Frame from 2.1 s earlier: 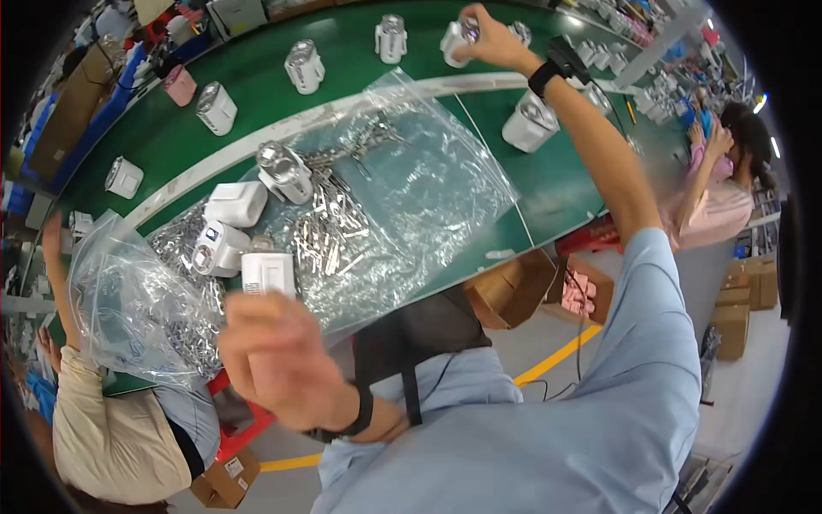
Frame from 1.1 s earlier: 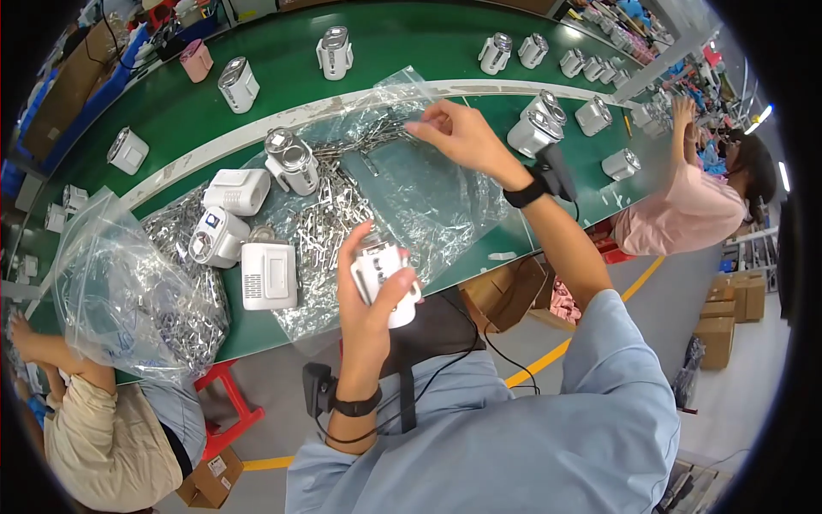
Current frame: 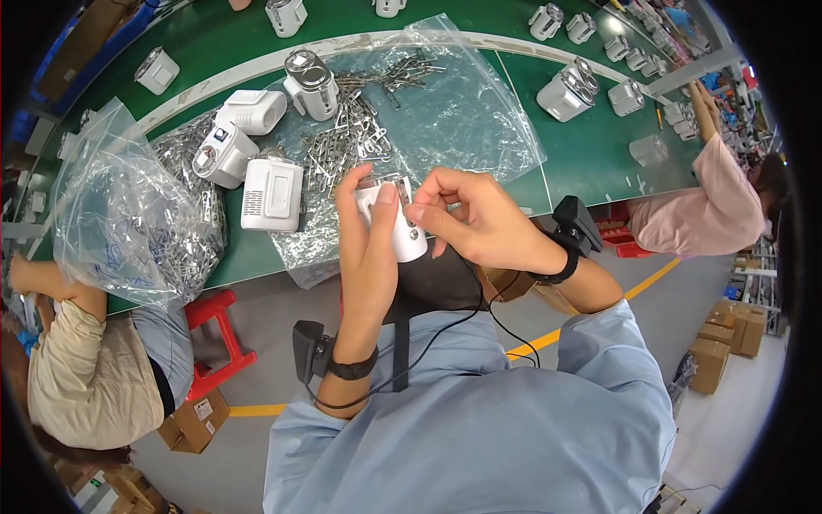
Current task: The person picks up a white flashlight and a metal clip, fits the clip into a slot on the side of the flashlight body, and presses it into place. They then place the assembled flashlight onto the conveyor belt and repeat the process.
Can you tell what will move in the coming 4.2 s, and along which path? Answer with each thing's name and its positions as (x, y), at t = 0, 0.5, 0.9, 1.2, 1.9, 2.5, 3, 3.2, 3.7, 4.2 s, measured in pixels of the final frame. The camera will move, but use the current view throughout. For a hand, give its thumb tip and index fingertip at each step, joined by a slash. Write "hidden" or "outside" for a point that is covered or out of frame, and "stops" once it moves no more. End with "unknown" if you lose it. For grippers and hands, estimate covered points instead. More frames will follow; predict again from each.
white flashlight: (393, 221) (391, 215) (411, 252) (407, 261) (436, 267) (442, 281) (400, 275) (401, 275) (518, 184) (521, 12)
metal clip: (408, 206) (400, 222) (403, 240) (406, 255) (413, 296) (431, 271) hidden hidden hidden hidden
left hand: (385, 190)/(369, 168) (384, 200)/(352, 185) (412, 250)/(360, 231) (400, 260)/(358, 241) (441, 293)/(363, 230) (427, 291)/(378, 238) (408, 266)/(394, 256) (409, 265)/(395, 259) (421, 247)/(398, 218) (419, 250)/(417, 219)
right hand: (414, 217)/(419, 219) (420, 221)/(406, 193) (430, 254)/(412, 219) (420, 275)/(403, 238) (440, 295)/(427, 229) (444, 276)/(422, 258) (398, 246)/(374, 255) (399, 245)/(374, 253) (527, 203)/(476, 107) (508, 12)/outside

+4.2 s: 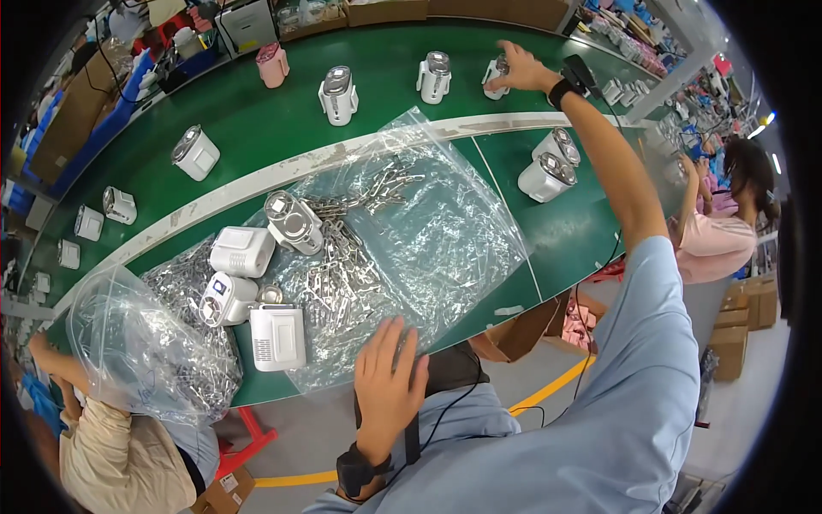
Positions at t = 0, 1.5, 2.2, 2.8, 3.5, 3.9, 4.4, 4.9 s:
white flashlight: (497, 77) (529, 107) stops
white flashlight: (434, 77) (422, 433) (414, 368) (404, 368) (405, 387) (416, 390) (421, 407) (407, 404)
metal clip: hidden (435, 385) (416, 383) (414, 386) (417, 405) (417, 400) (421, 430) (415, 425)
left hand: (421, 360)/(416, 336) (432, 466)/(455, 413) (385, 363)/(399, 349) (409, 364)/(394, 346) (398, 394)/(371, 374) (445, 400)/(381, 377) (449, 428)/(372, 393) (406, 423)/(354, 384)
right hand: (484, 79)/(489, 37) (437, 387)/(435, 383) (420, 385)/(426, 382) (420, 381)/(419, 363) (424, 407)/(402, 360) (436, 402)/(420, 365) (442, 425)/(424, 376) (429, 430)/(416, 373)

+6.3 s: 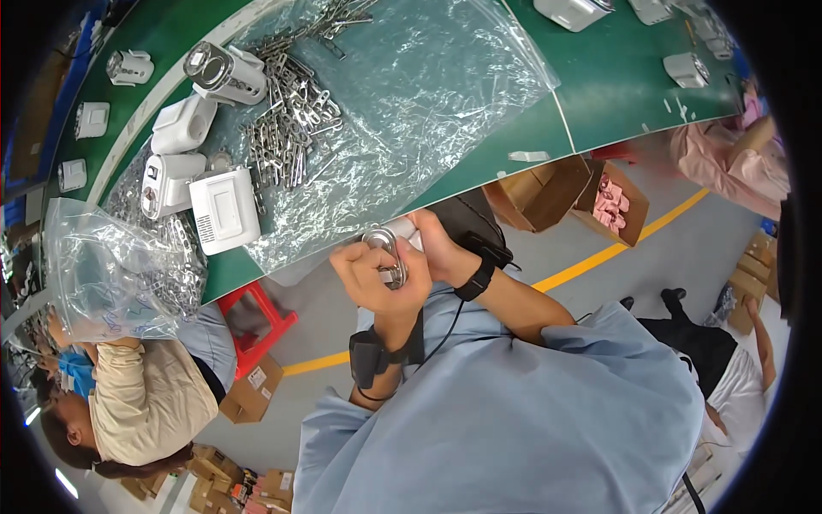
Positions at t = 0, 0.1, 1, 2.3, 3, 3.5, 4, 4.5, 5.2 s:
white flashlight: (389, 251) (394, 245) (473, 298) outside stops
white flashlight: hidden hidden outside (368, 206) (394, 243) (397, 288) (385, 224) (388, 221) (368, 269)
metal clip: hidden hidden hidden hidden hidden (389, 166) (388, 222) (395, 219) (379, 284)
left hand: (399, 242)/(387, 261) (397, 242)/(390, 267) (412, 246)/(392, 257) (386, 214)/(353, 142) (406, 270)/(395, 183) (417, 304)/(412, 209) (347, 191)/(360, 163) (359, 192)/(360, 169) (348, 272)/(307, 237)
right hand: (398, 208)/(369, 223) (398, 207)/(369, 223) (499, 299)/(399, 242) (366, 23)/(374, 4) (411, 85)/(378, 83) (411, 186)/(408, 182) (397, 235)/(414, 231) (410, 216)/(421, 199) (388, 285)/(374, 212)

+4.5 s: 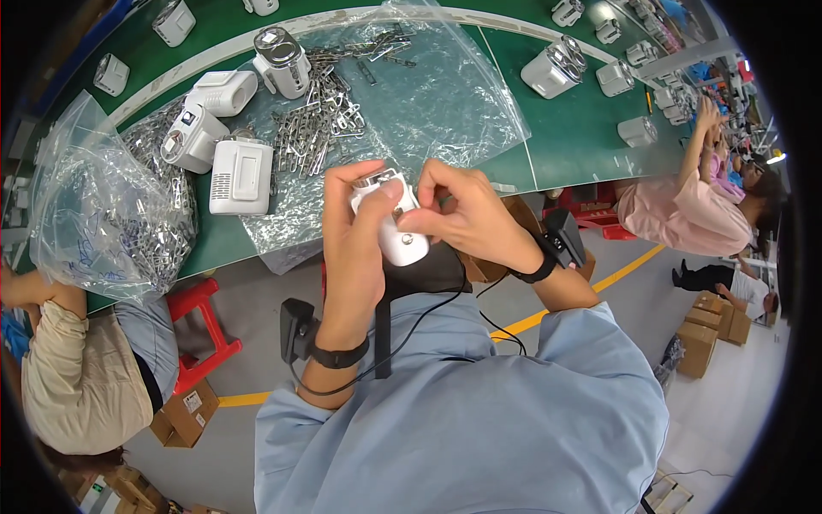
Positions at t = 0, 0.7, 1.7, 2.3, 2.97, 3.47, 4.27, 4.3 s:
white flashlight: (392, 218) (384, 242) (378, 255) (380, 252) (539, 158) outside stops
white flashlight: outside outside outside outside outside outside (365, 194) (361, 193)
metal clip: (399, 216) (384, 262) hidden hidden hidden hidden hidden hidden
left hand: (382, 182)/(379, 170) (363, 244)/(324, 215) (386, 248)/(368, 240) (390, 245)/(386, 266) (403, 216)/(391, 219) (344, 239)/(340, 242) (366, 196)/(357, 157) (360, 196)/(355, 158)
right hand: (411, 216)/(418, 207) (397, 259)/(386, 204) (386, 226)/(359, 245) (377, 228)/(358, 245) (537, 202)/(501, 81) outside (401, 71)/(411, 58) (400, 73)/(411, 61)

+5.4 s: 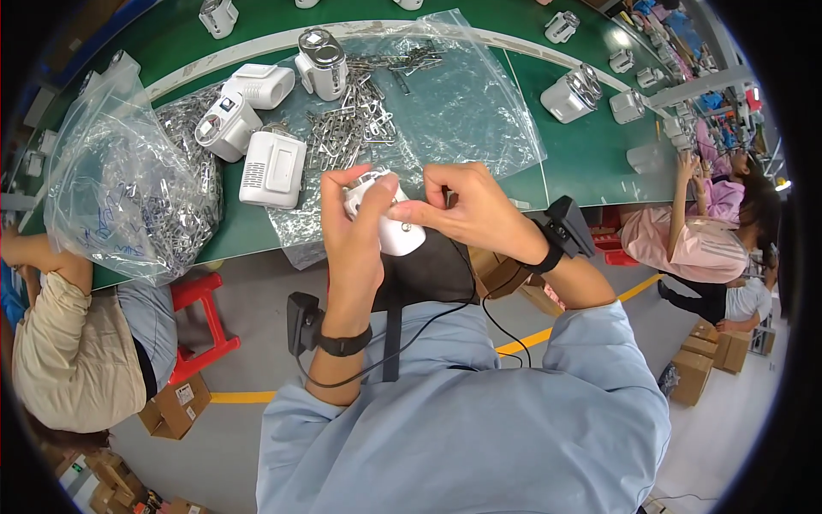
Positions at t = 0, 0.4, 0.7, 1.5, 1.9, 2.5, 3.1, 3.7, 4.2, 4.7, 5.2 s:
white flashlight: (385, 213) (381, 220) (397, 247) (397, 249) (504, 223) (535, 92) (543, 13) stops
white flashlight: outside outside outside outside outside outside (433, 180) (369, 233) (380, 209) (402, 222) (399, 219)
metal clip: (397, 207) (386, 225) (392, 256) hidden hidden hidden hidden hidden hidden hidden hidden
metal clip: hidden hidden hidden hidden hidden hidden hidden hidden (412, 180) (421, 209) (407, 229)
left hand: (384, 179)/(374, 170) (369, 202)/(346, 185) (415, 248)/(359, 215) (404, 248)/(393, 266) (432, 231)/(420, 228) (363, 241)/(363, 221) (451, 208)/(403, 127) (355, 217)/(342, 183) (362, 188)/(351, 162) (400, 189)/(388, 174) (399, 201)/(363, 173)
right hand: (412, 213)/(430, 205) (400, 228)/(392, 200) (428, 253)/(403, 214) (388, 242)/(365, 259) (538, 251)/(453, 176) (471, 4)/outside (427, 142)/(411, 106) (424, 69)/(425, 64) (428, 179)/(426, 184) (423, 217)/(426, 214) (415, 231)/(401, 193)

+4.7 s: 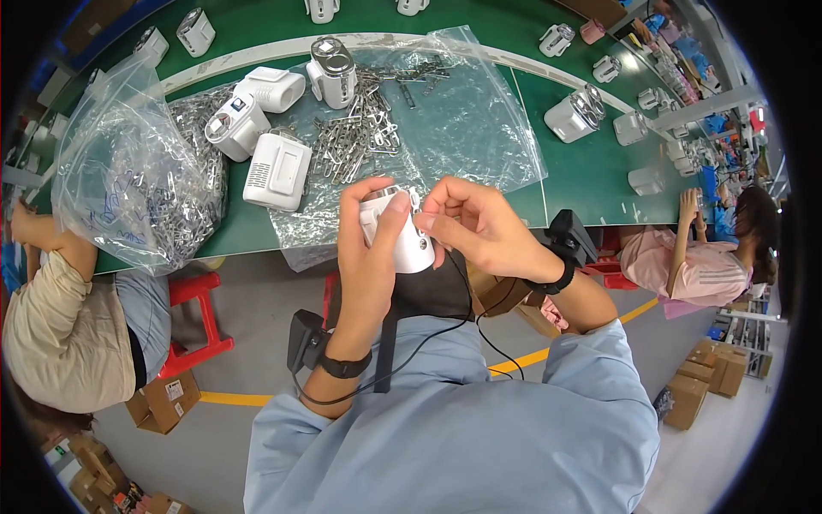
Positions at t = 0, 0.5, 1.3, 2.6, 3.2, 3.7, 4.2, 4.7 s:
white flashlight: (398, 229) (392, 226) (398, 270) (527, 30) (530, 28) stops
white flashlight: (412, 5) (412, 5) (412, 5) (412, 5) outside (370, 269) (368, 264) (391, 247)
metal clip: (419, 218) (404, 237) hidden hidden hidden hidden hidden hidden
metal clip: hidden hidden hidden hidden hidden hidden (437, 118) (401, 235)
left hand: (399, 197)/(389, 183) (397, 209)/(364, 180) (394, 268)/(375, 259) (372, 271)/(366, 269) (381, 268)/(367, 223) (366, 259)/(387, 214) (355, 246)/(371, 216) (371, 214)/(373, 194)
right hand: (420, 226)/(424, 224) (412, 240)/(401, 202) (406, 245)/(375, 263) (505, 33)/(533, 13) (451, 14)/outside (439, 95)/(439, 84) (440, 113)/(441, 120) (408, 242)/(415, 247)

